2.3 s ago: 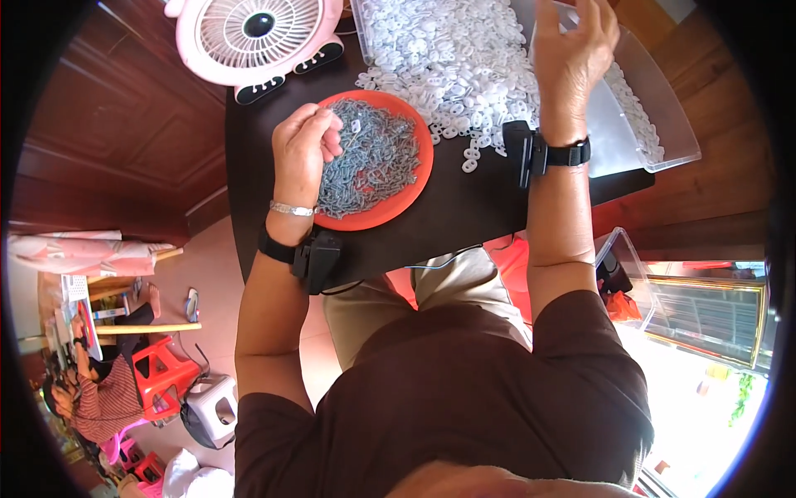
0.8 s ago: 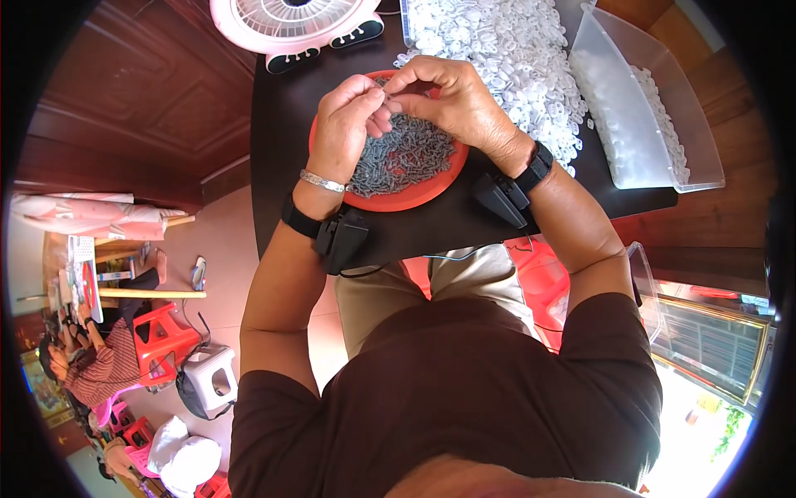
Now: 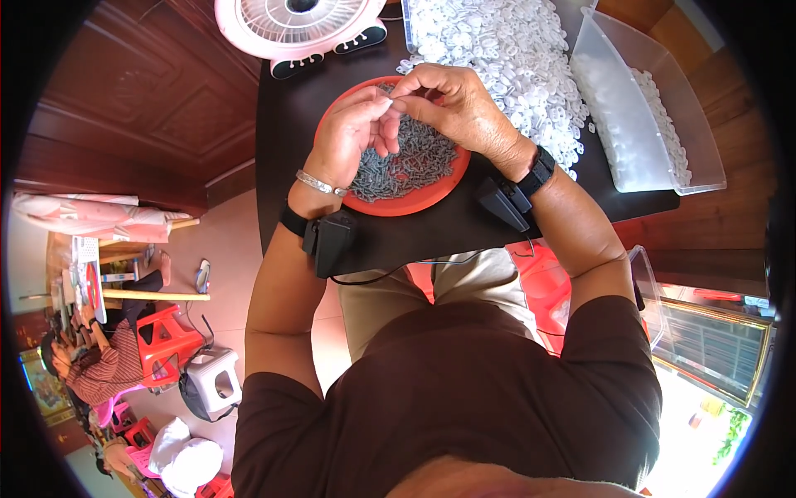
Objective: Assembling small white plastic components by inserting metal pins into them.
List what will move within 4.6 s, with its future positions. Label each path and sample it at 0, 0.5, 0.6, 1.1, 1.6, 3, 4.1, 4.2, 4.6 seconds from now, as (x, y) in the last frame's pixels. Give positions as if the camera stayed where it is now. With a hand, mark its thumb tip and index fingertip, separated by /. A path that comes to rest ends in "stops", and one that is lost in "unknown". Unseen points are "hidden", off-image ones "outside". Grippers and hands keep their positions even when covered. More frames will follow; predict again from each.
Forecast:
small metal pin: hidden hidden hidden hidden hidden (390, 116) (399, 98) stops
left hand: (380, 95)/(397, 110) (380, 99)/(383, 110) (383, 101)/(387, 112) (386, 99)/(394, 117) (382, 100)/(391, 109) (371, 93)/(378, 109) (391, 104)/(398, 119) (387, 103)/(395, 117) (393, 107)/(396, 123)
right hand: (401, 105)/(397, 101) (398, 103)/(395, 97) (400, 105)/(399, 101) (401, 107)/(403, 102) (397, 110)/(391, 97) (399, 113)/(412, 114) (408, 100)/(409, 103) (410, 95)/(409, 96) (414, 95)/(411, 96)

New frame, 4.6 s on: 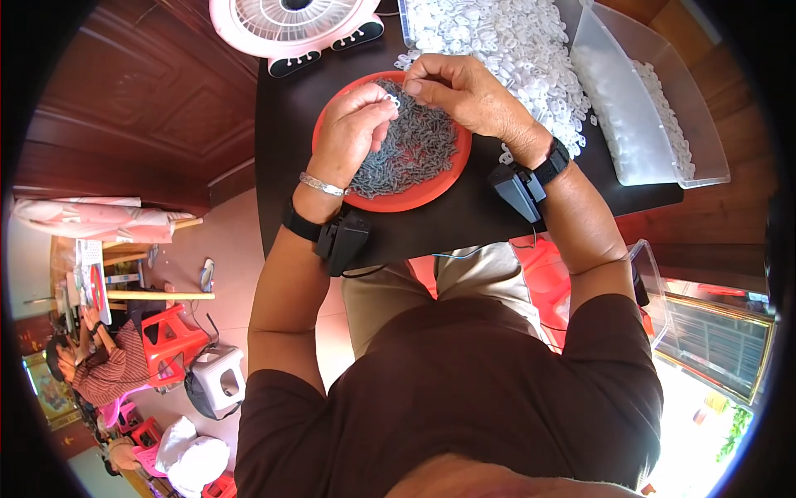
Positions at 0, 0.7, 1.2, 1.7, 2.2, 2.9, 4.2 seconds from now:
small white plastic piece: hidden hidden hidden hidden (434, 66) (398, 87) (400, 81)
right hand: (412, 89)/(409, 91) (410, 101)/(413, 101) (415, 81)/(424, 87) (474, 66)/(477, 59) (440, 62)/(433, 56) (408, 92)/(390, 83) (410, 78)/(404, 76)

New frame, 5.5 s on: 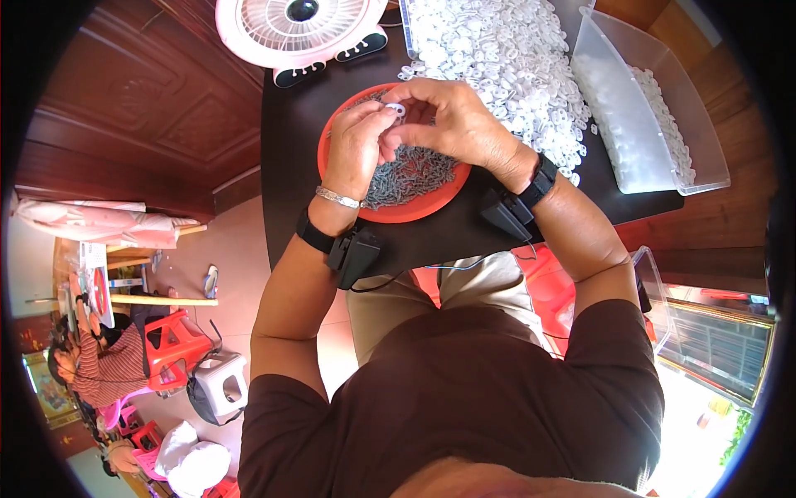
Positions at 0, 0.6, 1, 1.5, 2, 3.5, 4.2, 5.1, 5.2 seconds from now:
small white plastic piece: hidden hidden hidden hidden hidden hidden (423, 91) (375, 106) (374, 104)
left hand: (388, 110)/(398, 121) (386, 109)/(401, 121) (386, 105)/(403, 117) (377, 104)/(392, 117) (379, 104)/(391, 118) (391, 108)/(400, 126) (395, 110)/(403, 119) (371, 109)/(375, 123) (371, 107)/(376, 121)
right hand: (397, 131)/(389, 106) (398, 128)/(393, 108) (395, 124)/(389, 106) (617, 21)/(638, 4) (481, 95)/(479, 85) (452, 77)/(454, 75) (424, 84)/(429, 94) (417, 154)/(416, 146) (414, 146)/(410, 138)

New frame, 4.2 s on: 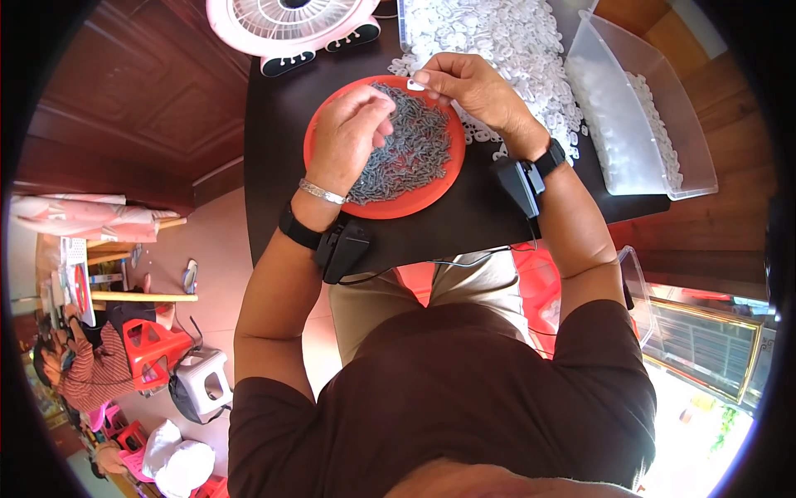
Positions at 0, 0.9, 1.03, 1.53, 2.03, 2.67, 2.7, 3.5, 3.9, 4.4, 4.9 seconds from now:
small white plastic piece: (415, 85) (366, 98) (365, 97) (385, 106) (392, 113) (393, 120) (393, 120) (399, 125) (397, 120) (396, 117) (386, 106)
small metal pin: hidden hidden (390, 138) (392, 105) (398, 105) (399, 111) (400, 111) (398, 118) (397, 112) (395, 111) hidden
left hand: (386, 103)/(393, 113) (361, 101)/(365, 116) (362, 99)/(366, 113) (378, 104)/(381, 123) (387, 113)/(383, 131) (388, 120)/(380, 136) (389, 120)/(381, 137) (395, 126)/(384, 144) (392, 120)/(382, 139) (392, 117)/(385, 138) (383, 107)/(381, 127)
right hand: (416, 78)/(421, 88) (406, 149)/(405, 141) (404, 140)/(400, 133) (403, 108)/(392, 106) (405, 106)/(401, 106) (410, 109)/(406, 109) (410, 110)/(407, 110) (408, 120)/(411, 116) (409, 110)/(407, 111) (400, 108)/(402, 108) (419, 77)/(422, 82)

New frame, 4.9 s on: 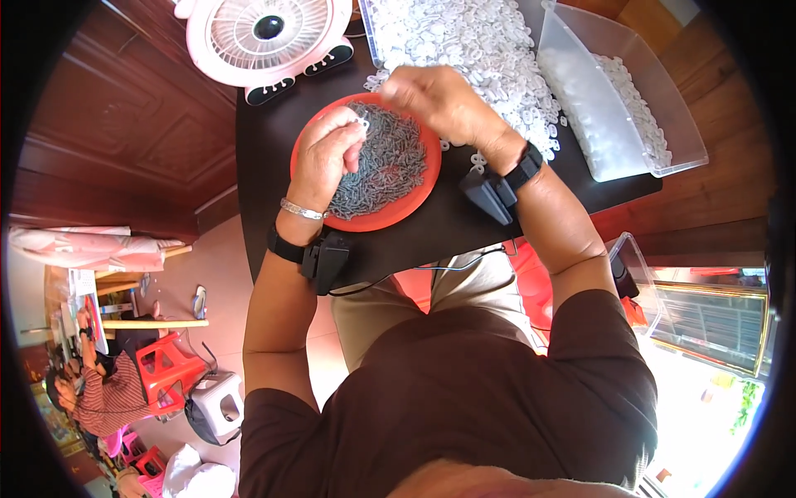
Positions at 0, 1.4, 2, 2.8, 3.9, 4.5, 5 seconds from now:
small white plastic piece: hidden (398, 99) (376, 122) (372, 123) (367, 116) (368, 119) (371, 123)
left hand: (360, 124)/(360, 143) (370, 129)/(369, 145) (358, 121)/(368, 135) (348, 119)/(360, 129) (368, 130)/(370, 144) (360, 122)/(372, 131) (355, 119)/(372, 130)
right hand: (391, 91)/(396, 96) (405, 96)/(392, 89) (382, 120)/(367, 111) (379, 120)/(376, 115) (379, 120)/(373, 113) (373, 141)/(365, 116) (368, 139)/(359, 115)

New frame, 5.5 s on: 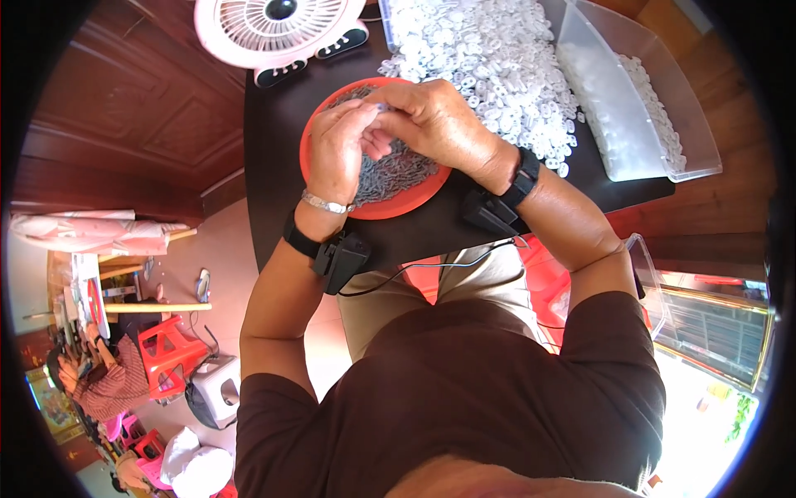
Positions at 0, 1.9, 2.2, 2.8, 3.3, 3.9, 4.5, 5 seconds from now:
small white plastic piece: hidden hidden hidden (383, 110) (380, 110) (363, 106) (354, 99) (359, 99)
right hand: (376, 121)/(369, 105) (471, 115)/(468, 110) (468, 94)/(466, 92) (390, 106)/(381, 102) (390, 120)/(381, 102) (392, 129)/(384, 110) (392, 144)/(390, 135) (388, 126)/(387, 122)

